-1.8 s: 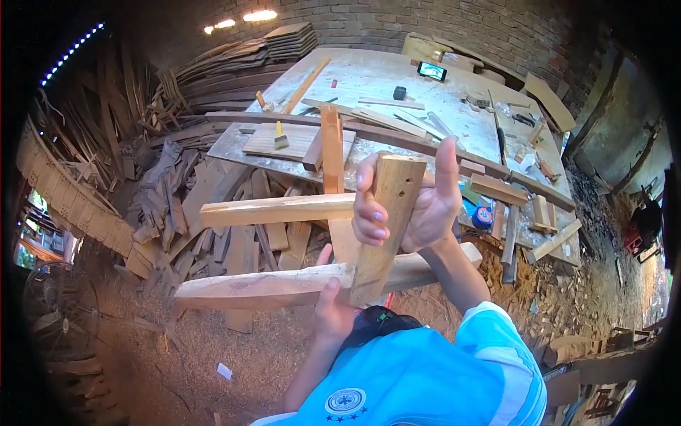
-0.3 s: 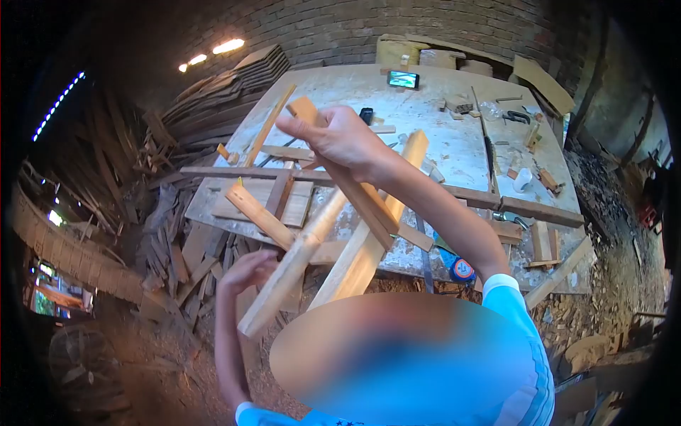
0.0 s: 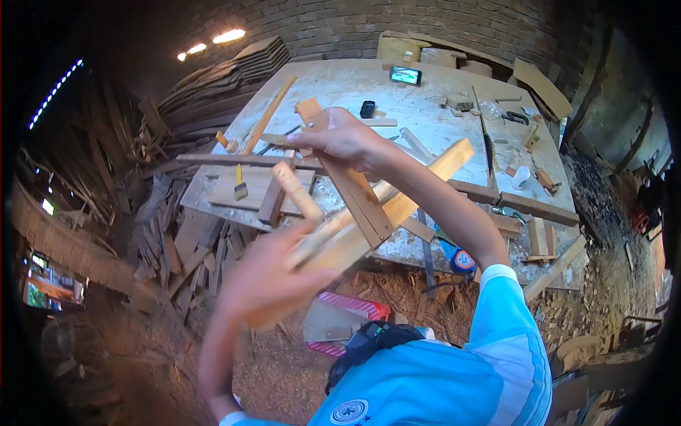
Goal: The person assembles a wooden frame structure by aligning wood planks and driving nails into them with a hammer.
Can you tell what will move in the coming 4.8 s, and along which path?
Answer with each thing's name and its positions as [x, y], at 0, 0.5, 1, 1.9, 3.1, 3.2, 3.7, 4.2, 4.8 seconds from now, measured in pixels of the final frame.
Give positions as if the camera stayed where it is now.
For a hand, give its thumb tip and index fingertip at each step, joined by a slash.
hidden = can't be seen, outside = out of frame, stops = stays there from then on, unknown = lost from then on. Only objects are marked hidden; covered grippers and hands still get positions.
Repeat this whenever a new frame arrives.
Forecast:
wooden frame with curved slats: [343, 232] [344, 221] [335, 213] [341, 218] [325, 194] [324, 189] [359, 206] [343, 204] [342, 204]
short flat wooden plank: [418, 229] [418, 229] [418, 229] [418, 229] [412, 211] [418, 210] [445, 220] [471, 225] [377, 269]
left hand: [328, 277]/[311, 225] [337, 251]/[329, 234] [323, 248]/[325, 223] [325, 251]/[324, 228] [284, 252]/[282, 226] [282, 249]/[281, 224] [321, 235]/[324, 212] [328, 221]/[324, 187] [357, 319]/[362, 291]
right hand: [286, 140]/[300, 137] [305, 142]/[324, 129] [283, 167]/[302, 141] [398, 132]/[412, 114] [420, 239]/[424, 227] [425, 239]/[429, 227] [457, 241]/[458, 230] [494, 187]/[497, 177] [350, 239]/[356, 229]

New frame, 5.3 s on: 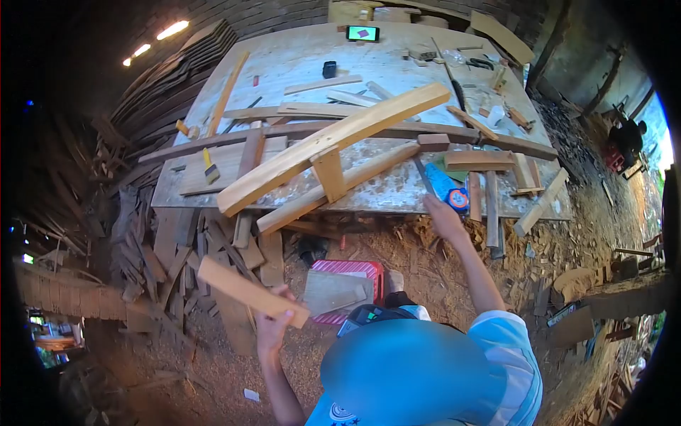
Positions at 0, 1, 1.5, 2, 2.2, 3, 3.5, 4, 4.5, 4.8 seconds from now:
wooden frame with curved slats: [328, 162] [349, 171] [345, 182] [342, 159] [334, 144] [330, 137] [329, 141] [331, 141] [329, 145] [327, 154]
short flat wooden plank: [253, 292] [299, 169] [300, 185] [296, 140] [299, 126] [311, 151] [309, 157] [310, 153] [296, 117] [293, 125]
steel ruler: [426, 183] [414, 169] stops
left hand: [292, 310]/[284, 287] [340, 185]/[330, 153] [360, 206]/[338, 169] [336, 165]/[315, 127] [320, 149]/[311, 123] [312, 124]/[307, 112] [316, 126]/[308, 115] [314, 128]/[308, 117] [311, 139]/[300, 123] [304, 126]/[305, 124]
right hand: [432, 218]/[426, 199] [354, 179]/[353, 159] [367, 201]/[361, 179] [347, 162]/[339, 140] [335, 147]/[327, 127] [264, 108]/[259, 108] [268, 107]/[269, 107] [277, 101]/[277, 102] [322, 21]/[321, 19] [415, 150]/[419, 148]

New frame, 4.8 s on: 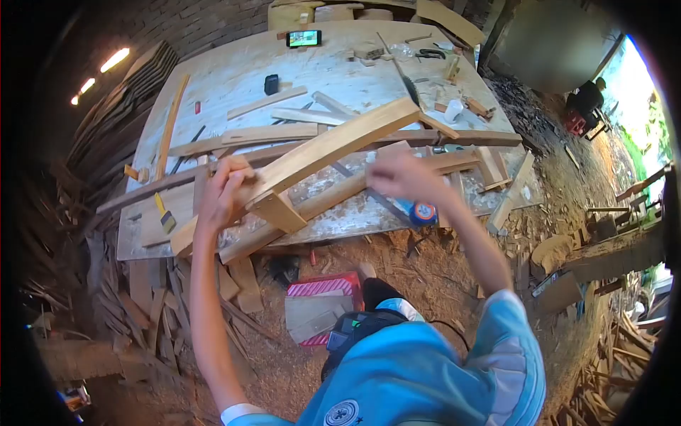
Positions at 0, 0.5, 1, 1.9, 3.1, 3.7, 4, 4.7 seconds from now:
short flat wooden plank: [236, 170] [238, 134] [229, 156] [270, 159] [229, 168] [236, 157] stops
small metal nail: hidden hidden hidden hidden [256, 168] [265, 159] [264, 159] [274, 153]
left hand: [248, 175]/[248, 170] [262, 192]/[250, 167] [241, 197]/[242, 178] [260, 202]/[256, 173] [255, 201]/[239, 180] [259, 192]/[242, 170] [261, 193]/[242, 171] [262, 197]/[244, 174]
right hand: [374, 183]/[378, 178] [357, 206]/[353, 202] [275, 155]/[273, 150] [284, 150]/[283, 145] [261, 164]/[259, 162] [269, 156]/[266, 153] [270, 159]/[266, 154] [276, 145]/[274, 152]

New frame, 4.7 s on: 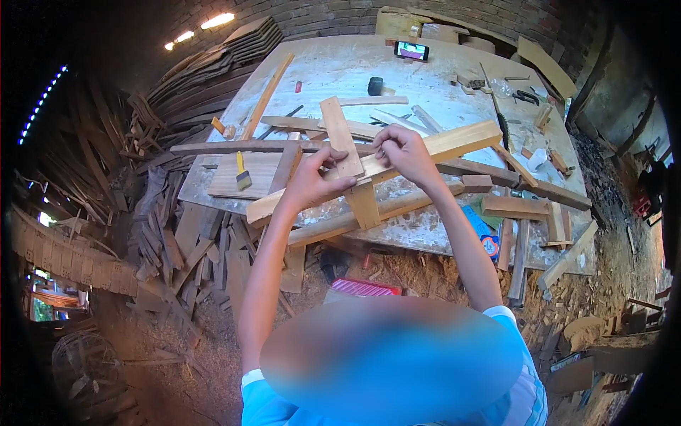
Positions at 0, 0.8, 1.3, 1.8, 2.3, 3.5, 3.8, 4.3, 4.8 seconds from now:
wooden frame with curved slats: [363, 192] [372, 200] [408, 223] [448, 252] [456, 267] [445, 245] [443, 234] [393, 205] [388, 195]
short flat wooden plank: [342, 138] [328, 132] [228, 204] [314, 241] [349, 310] [341, 222] [321, 206] [244, 217] [334, 162]
left hand: [356, 184]/[343, 157] [357, 200]/[348, 165] [286, 205]/[289, 192] [360, 216]/[374, 189] [402, 285]/[396, 206] [396, 231]/[394, 197] [369, 219]/[367, 204] [284, 227]/[288, 216] [370, 188]/[373, 177]
right hand: [382, 141]/[378, 146] [392, 158]/[389, 161] [511, 248]/[488, 216] [551, 283]/[524, 264] [535, 296]/[532, 283] [536, 265]/[512, 257] [527, 233]/[501, 226] [430, 162]/[414, 159] [405, 157]/[397, 163]

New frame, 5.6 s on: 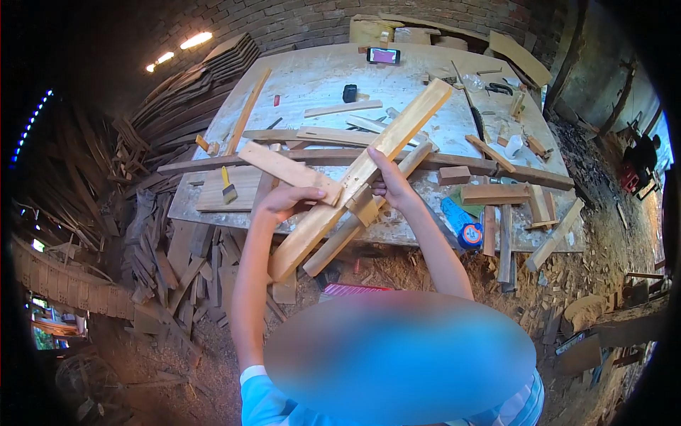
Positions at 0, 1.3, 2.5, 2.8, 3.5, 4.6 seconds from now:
short flat wooden plank: [291, 173] [311, 165] stops
small metal nail: hidden hidden [346, 163] [345, 174] [339, 174] [339, 176]
left hand: [322, 196]/[324, 182] [335, 190]/[342, 180] [340, 192]/[344, 176] [341, 190]/[344, 179] [336, 175]/[341, 172] [331, 172]/[335, 170]
right hand: [373, 148]/[370, 164] [398, 179]/[387, 180] [352, 165]/[350, 160] [353, 175]/[350, 169] [350, 182]/[347, 174] [347, 178]/[344, 172]

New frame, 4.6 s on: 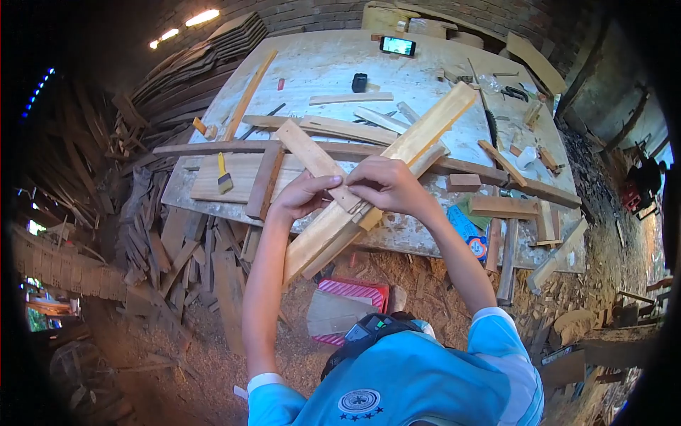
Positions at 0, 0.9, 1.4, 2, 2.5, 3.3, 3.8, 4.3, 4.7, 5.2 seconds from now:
wooden frame with curved slats: [364, 211] [367, 195] [370, 200] [366, 201] [364, 207] [362, 204] [362, 206] [361, 208] [364, 209] [349, 233]
claw hammer with wooden handle: [508, 262] [515, 260] [525, 251] [541, 243] [364, 237] [287, 241] [359, 233] [404, 230] [412, 229] [533, 240]
small metal nail: [347, 185] [340, 186] [345, 185] [352, 184] [354, 183] [351, 183] [353, 183] [352, 184] [355, 185] [332, 208]
left hand: [336, 178]/[341, 174] [331, 177]/[333, 166] [333, 177]/[336, 173] [339, 178]/[344, 173] [338, 180]/[344, 171] [338, 179]/[344, 173] [339, 180]/[345, 172] [341, 179]/[344, 174] [340, 186]/[347, 197] [328, 205]/[320, 214]
right hand: [355, 189]/[353, 182] [504, 239]/[515, 244] [517, 227]/[517, 231] [573, 192]/[583, 166] [377, 225]/[367, 161] [346, 210]/[336, 137] [371, 212]/[363, 149] [386, 211]/[388, 161] [391, 206]/[392, 154] [517, 189]/[535, 149]

